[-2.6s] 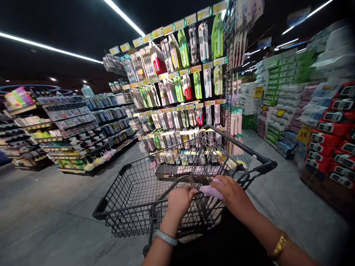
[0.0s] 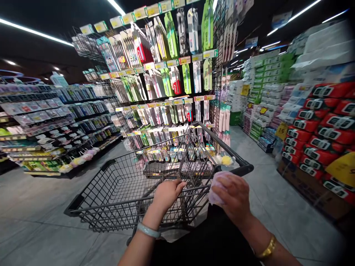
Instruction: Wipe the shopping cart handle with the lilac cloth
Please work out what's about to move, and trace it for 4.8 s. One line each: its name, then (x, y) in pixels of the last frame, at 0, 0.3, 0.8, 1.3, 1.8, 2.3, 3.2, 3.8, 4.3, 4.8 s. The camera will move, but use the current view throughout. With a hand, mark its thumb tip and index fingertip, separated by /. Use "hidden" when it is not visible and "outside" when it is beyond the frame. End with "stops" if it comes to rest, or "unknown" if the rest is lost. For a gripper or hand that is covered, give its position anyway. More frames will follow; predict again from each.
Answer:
lilac cloth: (219, 188) (205, 197) (201, 201) (197, 201) (189, 187) (177, 178) (164, 195) (154, 198) (146, 202) (152, 202)
left hand: (184, 182)/(181, 185) (198, 185)/(194, 179) (198, 189)/(194, 190) (190, 193)/(197, 185) (199, 194)/(188, 175) (181, 183)/(174, 165) (171, 198)/(170, 186) (159, 199)/(159, 190) (153, 206)/(149, 194) (151, 207)/(150, 195)
right hand: (216, 191)/(211, 189) (202, 205)/(200, 206) (200, 204)/(197, 205) (197, 195)/(191, 192) (187, 188)/(187, 174) (190, 170)/(182, 162) (175, 181)/(181, 187) (177, 187)/(185, 192) (162, 190)/(171, 194) (163, 191)/(171, 195)

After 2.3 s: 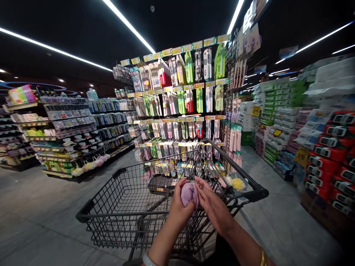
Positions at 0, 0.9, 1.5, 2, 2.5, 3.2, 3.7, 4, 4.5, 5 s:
lilac cloth: (189, 194) (173, 211) (164, 214) (155, 216) (160, 218) (152, 226) (146, 225) (134, 228) (109, 233) (101, 242)
dark wire shopping cart: (164, 203) (169, 199) (166, 199) (164, 203) (162, 200) (161, 207) (159, 208) (159, 206) (158, 213) (157, 211)
left hand: (192, 200)/(187, 180) (181, 216)/(180, 202) (169, 216)/(168, 205) (161, 222)/(159, 208) (160, 223)/(159, 210) (153, 236)/(153, 222) (145, 234)/(146, 222) (132, 234)/(136, 219) (109, 246)/(113, 230) (102, 256)/(102, 241)
right hand: (203, 188)/(195, 178) (186, 198)/(191, 206) (187, 204)/(194, 212) (171, 206)/(180, 212) (173, 207)/(180, 213) (161, 211)/(168, 216) (163, 211)/(168, 216) (164, 209)/(169, 215) (162, 216)/(168, 221) (163, 214)/(169, 220)

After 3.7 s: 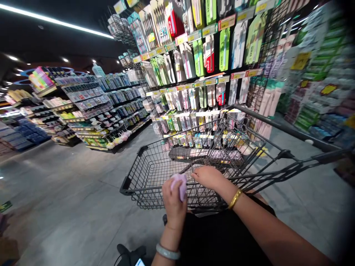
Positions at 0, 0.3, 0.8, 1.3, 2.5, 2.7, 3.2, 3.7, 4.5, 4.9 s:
lilac cloth: (179, 185) (168, 186) (148, 190) (143, 195) (156, 197) (160, 201) (163, 199) (179, 205) (195, 191) (208, 178)
dark wire shopping cart: (189, 171) (188, 170) (186, 175) (186, 174) (192, 169) (192, 168) (193, 167) (191, 166) (191, 167) (193, 165)
left hand: (179, 191)/(179, 182) (168, 191)/(169, 180) (151, 198)/(151, 187) (147, 204)/(144, 194) (159, 199)/(153, 195) (161, 201)/(156, 197) (168, 199)/(162, 195) (170, 200)/(177, 194) (189, 172)/(186, 183) (189, 172)/(186, 183)
right hand: (192, 174)/(197, 178) (193, 173)/(198, 177) (191, 178)/(197, 181) (192, 176)/(198, 181) (172, 195)/(174, 186) (175, 193)/(174, 185) (177, 189)/(174, 183) (179, 225)/(173, 198) (193, 202)/(194, 201) (209, 192)/(205, 192)

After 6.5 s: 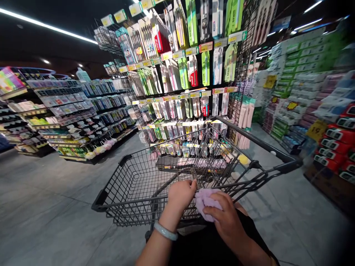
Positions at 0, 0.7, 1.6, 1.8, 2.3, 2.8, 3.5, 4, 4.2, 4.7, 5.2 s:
lilac cloth: (207, 203) (217, 205) (203, 191) (205, 192) (196, 191) (198, 190) (240, 203) (261, 198) (244, 210) (269, 217) (257, 189)
dark wire shopping cart: (172, 181) (176, 185) (176, 184) (176, 181) (176, 176) (176, 174) (175, 176) (174, 176) (173, 177) (173, 177) (177, 184)
left hand: (195, 181)/(192, 189) (197, 181)/(192, 190) (197, 178)/(195, 185) (196, 177)/(192, 185) (189, 178)/(185, 183) (195, 176)/(193, 180) (196, 180)/(191, 184) (234, 198)/(225, 194) (228, 199)/(220, 201) (216, 213)/(209, 211) (250, 237)/(247, 232)
right hand: (217, 211)/(205, 210) (232, 215)/(215, 201) (201, 197)/(197, 187) (208, 199)/(198, 190) (193, 197)/(187, 189) (193, 202)/(189, 200) (231, 217)/(226, 217) (251, 215)/(245, 213) (241, 227)/(232, 225) (273, 237)/(260, 232) (269, 209)/(263, 216)

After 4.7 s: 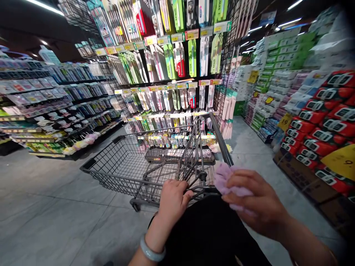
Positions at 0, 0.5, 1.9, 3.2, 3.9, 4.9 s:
lilac cloth: (230, 186) (223, 166) (197, 163) (213, 191) (196, 196) (186, 172)
dark wire shopping cart: (157, 164) (158, 168) (149, 176) (149, 177) (150, 174) (143, 182)
left hand: (193, 190)/(189, 190) (214, 201)/(214, 200) (198, 217)/(200, 218) (197, 215)/(197, 217) (173, 216)/(177, 225) (119, 230)/(123, 253)
right hand: (232, 200)/(223, 197) (230, 180)/(226, 185) (200, 167)/(193, 172) (227, 214)/(218, 213) (204, 212)/(200, 216) (185, 181)/(183, 184)

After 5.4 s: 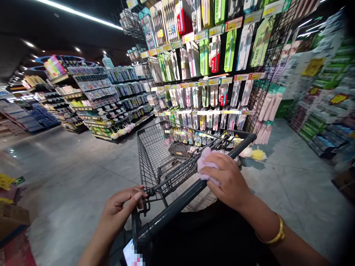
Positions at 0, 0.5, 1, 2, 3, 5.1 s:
lilac cloth: (208, 164) (208, 160) (217, 155) (197, 176) (224, 185) (202, 176)
dark wire shopping cart: (172, 166) (166, 167) (165, 166) (155, 168) (149, 171) hidden
left hand: (140, 196)/(142, 209) (184, 208)/(176, 186) (164, 208)/(159, 197) (153, 214)/(151, 200) (155, 229)/(156, 212) unknown
right hand: (205, 181)/(198, 177) (204, 175)/(198, 170) (213, 169)/(206, 162) (191, 193)/(185, 186) (235, 202)/(219, 196) (207, 178)/(205, 184)

